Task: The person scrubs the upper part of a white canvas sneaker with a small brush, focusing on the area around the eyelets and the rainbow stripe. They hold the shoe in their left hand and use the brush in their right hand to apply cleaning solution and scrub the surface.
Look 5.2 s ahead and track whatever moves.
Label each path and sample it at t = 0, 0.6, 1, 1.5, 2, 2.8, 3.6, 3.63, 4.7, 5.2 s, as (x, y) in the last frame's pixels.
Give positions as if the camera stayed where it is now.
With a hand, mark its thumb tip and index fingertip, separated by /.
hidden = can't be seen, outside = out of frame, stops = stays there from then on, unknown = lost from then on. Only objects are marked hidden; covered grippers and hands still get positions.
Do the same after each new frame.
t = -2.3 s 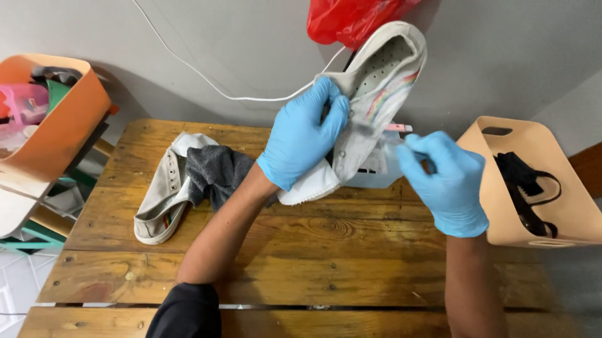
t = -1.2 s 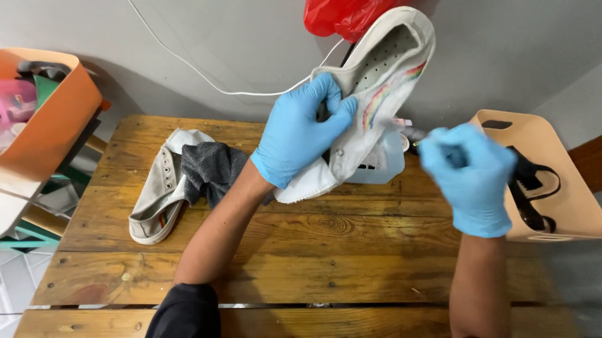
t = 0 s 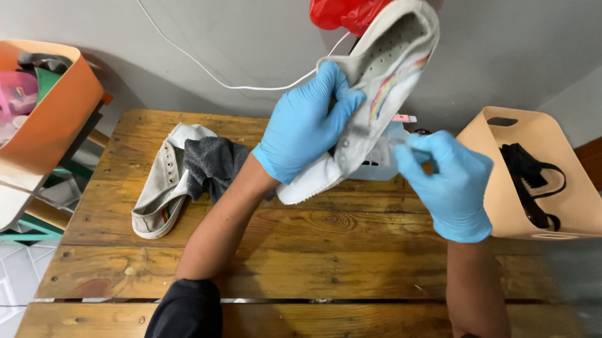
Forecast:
white canvas sneaker with rainbow stripe: (371, 101) (368, 99) (364, 100) (366, 99) (372, 124) (373, 114) (369, 116) (369, 119) (366, 103) (367, 100)
small gray toothbrush: (397, 143) (398, 136) (388, 161) (391, 146) (419, 130) (433, 118) (419, 135) (429, 129) (391, 140) (400, 137)
left hand: (356, 96)/(338, 102) (351, 87)/(331, 94) (348, 85)/(328, 93) (351, 85)/(331, 91) (357, 109)/(346, 111) (348, 100)/(338, 104) (348, 104)/(340, 101) (349, 105)/(341, 101) (346, 90)/(331, 98) (346, 88)/(329, 95)
right hand: (405, 136)/(416, 152) (404, 135)/(416, 138) (398, 158)/(404, 164) (402, 143)/(410, 160) (433, 130)/(438, 142) (447, 124)/(450, 132) (432, 136)/(432, 144) (435, 136)/(435, 143) (394, 144)/(410, 154) (415, 139)/(420, 143)

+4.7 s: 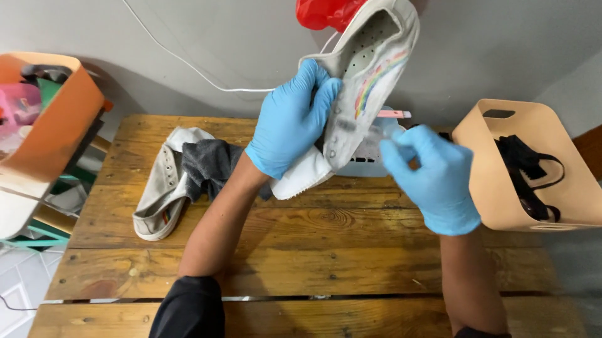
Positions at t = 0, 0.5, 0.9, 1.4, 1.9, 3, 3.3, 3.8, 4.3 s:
white canvas sneaker with rainbow stripe: (355, 98) (356, 95) (357, 102) (356, 99) (360, 107) (334, 99) (337, 120) (350, 115) (350, 117)
small gray toothbrush: (382, 133) (391, 130) (375, 154) (410, 123) (421, 119) (402, 131) (397, 134) (396, 149) (384, 140)
left hand: (334, 85)/(320, 93) (334, 83)/(318, 91) (341, 90)/(327, 97) (338, 84)/(321, 94) (344, 95)/(330, 97) (311, 77)/(297, 90) (331, 99)/(311, 109) (333, 102)/(319, 105) (333, 106)/(318, 105)
right hand: (386, 137)/(401, 147) (406, 131)/(411, 135) (382, 152)/(395, 167) (427, 124)/(428, 131) (434, 120)/(438, 130) (365, 139)/(374, 139) (401, 140)/(407, 144) (409, 148)/(408, 151) (394, 144)/(400, 152)

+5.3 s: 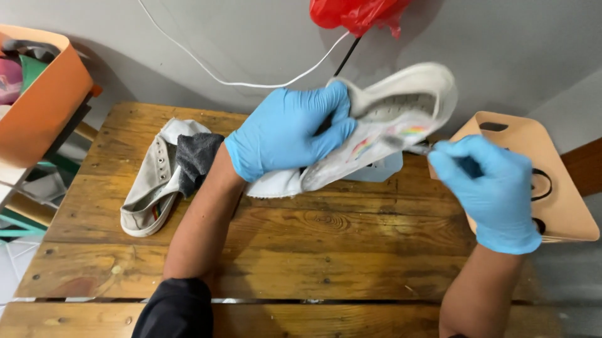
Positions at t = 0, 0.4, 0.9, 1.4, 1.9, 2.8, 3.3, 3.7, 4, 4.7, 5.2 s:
white canvas sneaker with rainbow stripe: (365, 139) (375, 111) (371, 102) (362, 98) (351, 100) (373, 108) (376, 126) (377, 119) (376, 110) (367, 127) (376, 125)
small gray toothbrush: (427, 150) (413, 137) (403, 144) (389, 159) (402, 148) (412, 142) (433, 134) (460, 116) (397, 139) (426, 132) (406, 136)
left hand: (347, 122)/(330, 123) (360, 104)/(345, 102) (354, 91)/(339, 94) (344, 76)/(326, 85) (332, 69)/(320, 84) (356, 100)/(340, 99) (360, 111)/(341, 108) (356, 106)/(342, 111) (360, 98)/(346, 102) (356, 102)/(341, 108) (361, 106)/(349, 112)
right hand: (438, 151)/(444, 163) (427, 136)/(431, 149) (417, 143)/(416, 151) (402, 156)/(407, 159) (413, 145)/(417, 161) (430, 136)/(429, 149) (448, 130)/(450, 142) (477, 123)/(478, 132) (414, 139)/(415, 144) (452, 131)/(443, 141) (417, 136)/(425, 151)

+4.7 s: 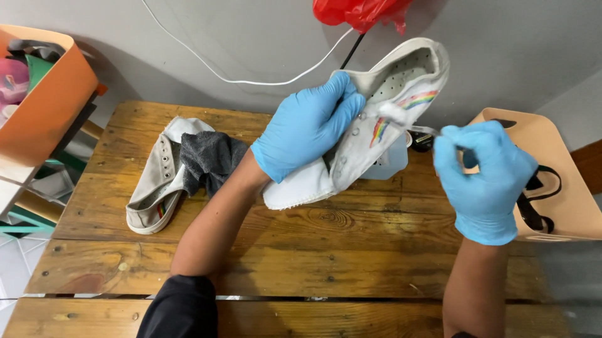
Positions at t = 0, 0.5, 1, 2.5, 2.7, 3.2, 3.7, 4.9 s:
white canvas sneaker with rainbow stripe: (369, 126) (378, 123) (376, 115) (375, 116) (377, 116) (376, 111) (376, 113) (316, 129)
small gray toothbrush: (429, 131) (409, 134) (407, 128) (394, 139) (395, 138) (386, 143) (405, 127) (361, 140)
left hand: (357, 100)/(342, 106) (362, 105)/(351, 110) (357, 99)/(344, 104) (360, 108)/(344, 119) (349, 119)/(350, 114) (349, 111)/(343, 107) (353, 102)/(347, 103) (310, 119)/(305, 114)
right hand: (456, 129)/(447, 140) (420, 135)/(428, 149) (422, 134)/(426, 158) (399, 137)/(414, 151) (406, 132)/(416, 151) (403, 136)/(405, 155) (417, 127)/(422, 136) (363, 142)/(366, 139)

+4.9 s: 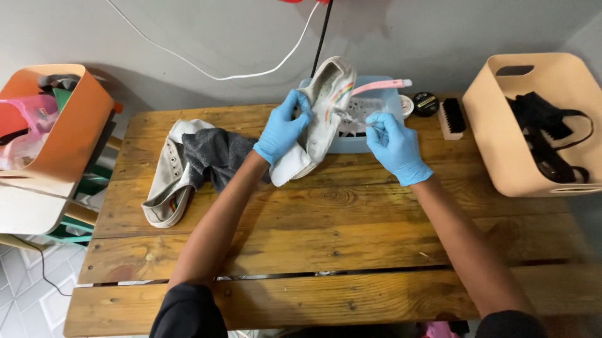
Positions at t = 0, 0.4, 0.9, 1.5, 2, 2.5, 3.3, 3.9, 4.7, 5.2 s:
small gray toothbrush: (367, 124) (360, 125) (359, 127) (354, 126) (365, 121) (353, 132) (347, 146) (374, 108) (375, 122) (344, 155)
left hand: (311, 112)/(306, 108) (317, 121)/(312, 112) (330, 140)/(320, 111) (317, 126)/(309, 129) (317, 131)/(310, 133) (316, 130)/(313, 134) (316, 124)/(309, 124) (299, 123)/(305, 128) (307, 119)/(309, 120) (311, 118)/(308, 108)
right hand: (369, 126)/(372, 123) (365, 128)/(366, 125) (366, 129)/(365, 126) (362, 126)/(361, 124) (368, 126)/(370, 125) (362, 131)/(367, 134) (351, 146)/(362, 143) (382, 110)/(386, 110) (387, 122)/(389, 122) (349, 153)/(352, 152)

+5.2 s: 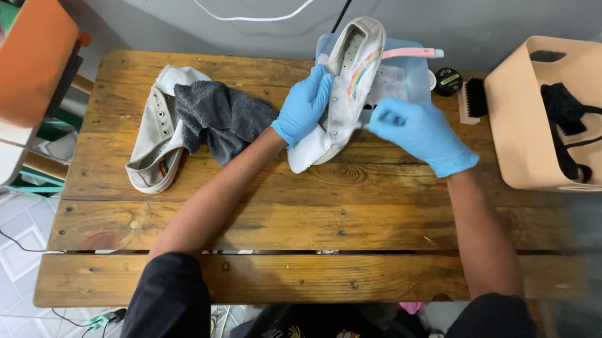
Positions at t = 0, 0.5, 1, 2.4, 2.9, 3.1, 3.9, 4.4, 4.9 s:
small gray toothbrush: (365, 126) (373, 120) (375, 106) (368, 105) (375, 112) (366, 132) (369, 130) (374, 110) (379, 98)
left hand: (331, 78)/(327, 67) (329, 76)/(325, 62) (327, 77)/(323, 63) (327, 88)/(324, 71) (329, 86)/(327, 79) stops
right hand: (371, 125)/(374, 123) (385, 121)/(388, 112) (383, 104)/(388, 104) (382, 101)/(387, 110) (385, 113)/(390, 114) (378, 134)/(381, 132) (383, 133)/(385, 132) (387, 113)/(396, 116) (387, 96)/(395, 103)

